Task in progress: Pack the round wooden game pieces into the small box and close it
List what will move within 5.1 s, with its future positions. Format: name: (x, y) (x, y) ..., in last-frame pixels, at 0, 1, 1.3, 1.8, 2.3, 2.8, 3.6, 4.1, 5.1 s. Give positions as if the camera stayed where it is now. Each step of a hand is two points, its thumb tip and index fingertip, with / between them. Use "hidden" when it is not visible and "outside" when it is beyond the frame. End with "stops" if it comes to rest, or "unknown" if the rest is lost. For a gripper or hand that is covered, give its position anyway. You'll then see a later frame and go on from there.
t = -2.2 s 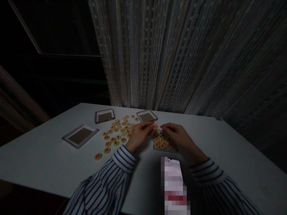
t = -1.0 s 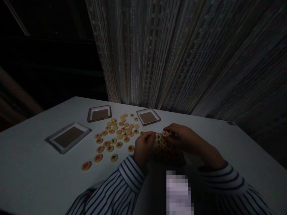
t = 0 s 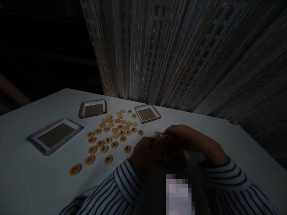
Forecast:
left hand: (155, 142)/(156, 139) (155, 143)/(157, 141) (154, 142)/(157, 140) (154, 143)/(157, 141) (154, 143)/(156, 140) (154, 143)/(157, 141) (154, 143)/(157, 141) (154, 141)/(156, 140) (150, 130)/(151, 131)
right hand: (170, 140)/(165, 138) (169, 143)/(165, 142) (169, 143)/(165, 143) (169, 142)/(165, 142) (170, 143)/(166, 145) (171, 143)/(165, 143) (170, 145)/(166, 144) (171, 136)/(165, 136) (173, 120)/(165, 119)

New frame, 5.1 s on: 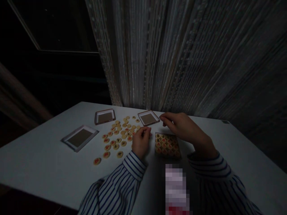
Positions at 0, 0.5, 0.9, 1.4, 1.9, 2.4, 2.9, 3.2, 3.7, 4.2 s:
round wooden piece with red character: (130, 138) (130, 138) (130, 138) (130, 138) (130, 138) (130, 138) (130, 139) (130, 139) (133, 132) (134, 131)
left hand: (150, 129)/(151, 130) (152, 130)/(154, 130) (153, 125)/(153, 126) (127, 121)/(126, 122) (124, 134)/(127, 131) (122, 139)/(127, 139) (123, 138)/(127, 139) (122, 136)/(127, 135) (127, 128)/(130, 128) (131, 129)/(134, 130)
right hand: (162, 120)/(158, 120) (155, 119)/(153, 122) (155, 118)/(156, 121) (154, 117)/(153, 118) (144, 128)/(143, 128) (130, 139)/(134, 137) (128, 139)/(133, 138) (128, 138)/(133, 137) (132, 133)/(133, 131) (133, 133)/(131, 129)

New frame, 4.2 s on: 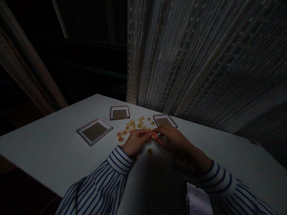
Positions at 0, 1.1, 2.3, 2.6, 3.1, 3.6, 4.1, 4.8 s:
round wooden piece with red character: (155, 136) (157, 137) (162, 140) (168, 138) (182, 135) (180, 138) (183, 139) (180, 144)
left hand: (153, 133)/(155, 135) (160, 140)/(158, 133) (162, 140)/(162, 135) (167, 137)/(166, 134) (181, 134)/(178, 129) (178, 138)/(176, 134) (176, 142)/(175, 140) (172, 147)/(174, 145)
right hand: (155, 138)/(152, 133) (162, 140)/(159, 137) (165, 145)/(162, 140) (171, 143)/(169, 137) (187, 140)/(182, 133) (182, 142)/(176, 136) (184, 141)/(180, 136) (182, 144)/(179, 144)

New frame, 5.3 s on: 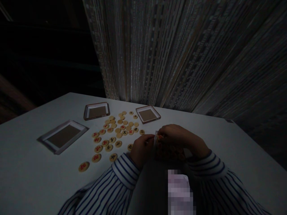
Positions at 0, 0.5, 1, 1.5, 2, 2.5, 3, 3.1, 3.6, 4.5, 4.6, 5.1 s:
left hand: (152, 139)/(156, 136) (152, 139)/(156, 137) (152, 139)/(156, 137) (152, 139)/(156, 137) (152, 139)/(156, 137) (151, 138)/(155, 137) (152, 138)/(154, 138) (153, 138)/(154, 139) (144, 124)/(144, 125) (131, 135)/(132, 131) stops
right hand: (162, 138)/(159, 137) (162, 138)/(159, 139) (161, 138)/(159, 139) (162, 138)/(159, 140) (162, 138)/(159, 139) (163, 129)/(162, 131) (162, 126)/(161, 127) (161, 126)/(161, 128) (159, 126)/(159, 128) (147, 136)/(144, 132) stops

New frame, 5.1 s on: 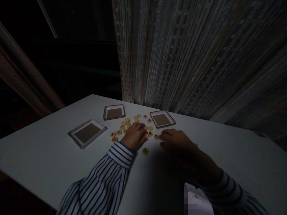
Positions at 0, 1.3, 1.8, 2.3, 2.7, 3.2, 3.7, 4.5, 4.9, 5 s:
round wooden piece with red character: (146, 136) (157, 132) (173, 133) (170, 135) (167, 137) (168, 139) (168, 138) (175, 137) (177, 140) (177, 140)
left hand: (147, 138)/(148, 134) (159, 135)/(160, 129) (176, 138)/(176, 129) (175, 141)/(170, 132) (174, 141)/(169, 136) (170, 136)/(170, 134) (170, 135)/(167, 135) (169, 137)/(167, 138) (168, 139)/(168, 139) (168, 139)/(168, 139)
right hand: (162, 144)/(158, 137) (171, 138)/(165, 132) (179, 134)/(172, 133) (176, 136)/(172, 138) (174, 139)/(171, 141) (175, 139)/(172, 141) (172, 141)/(166, 136) (177, 139)/(174, 136) (180, 141)/(178, 140) (179, 141)/(179, 140)

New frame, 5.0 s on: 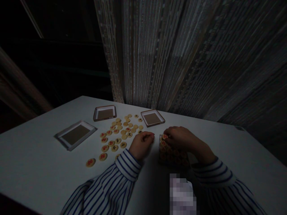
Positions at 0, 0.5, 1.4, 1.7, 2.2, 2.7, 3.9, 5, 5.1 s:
right hand: (166, 137)/(166, 137) (166, 138)/(166, 138) (166, 138)/(165, 138) (166, 138)/(164, 138) (165, 138)/(164, 139) (165, 138)/(165, 139) (167, 143)/(162, 143) (168, 136)/(166, 137) (168, 132)/(166, 133)

